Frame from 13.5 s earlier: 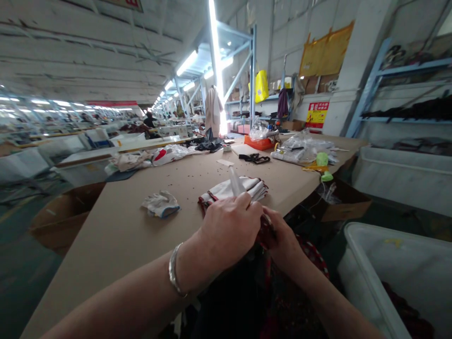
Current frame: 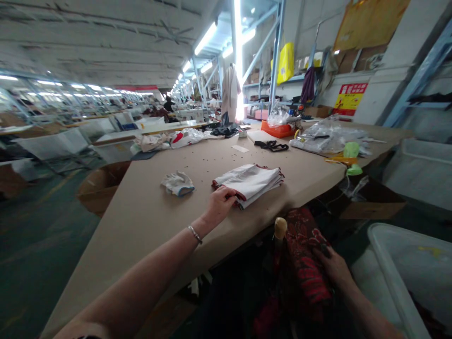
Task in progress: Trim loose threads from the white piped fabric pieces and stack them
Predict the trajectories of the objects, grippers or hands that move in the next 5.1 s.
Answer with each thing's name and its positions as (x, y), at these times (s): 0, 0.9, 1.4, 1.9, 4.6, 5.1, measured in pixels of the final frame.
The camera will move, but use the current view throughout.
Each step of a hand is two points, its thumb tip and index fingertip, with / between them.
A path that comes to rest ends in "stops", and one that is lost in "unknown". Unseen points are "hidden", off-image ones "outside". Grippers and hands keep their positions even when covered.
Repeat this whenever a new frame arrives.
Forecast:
red patterned fabric piece with white lining: (305, 254) (294, 269) hidden hidden hidden hidden
red patterned fabric piece with white lining: (251, 179) (252, 180) (257, 186) (250, 176) (280, 230) (283, 214)
left hand: (234, 197)/(236, 197) (237, 193)/(246, 189) (259, 172)/(263, 171) (245, 171)/(244, 171) (266, 234)/(266, 236) (264, 221)/(267, 223)
right hand: (315, 248)/(316, 247) (299, 266)/(298, 255) (256, 213)/(261, 193) unknown

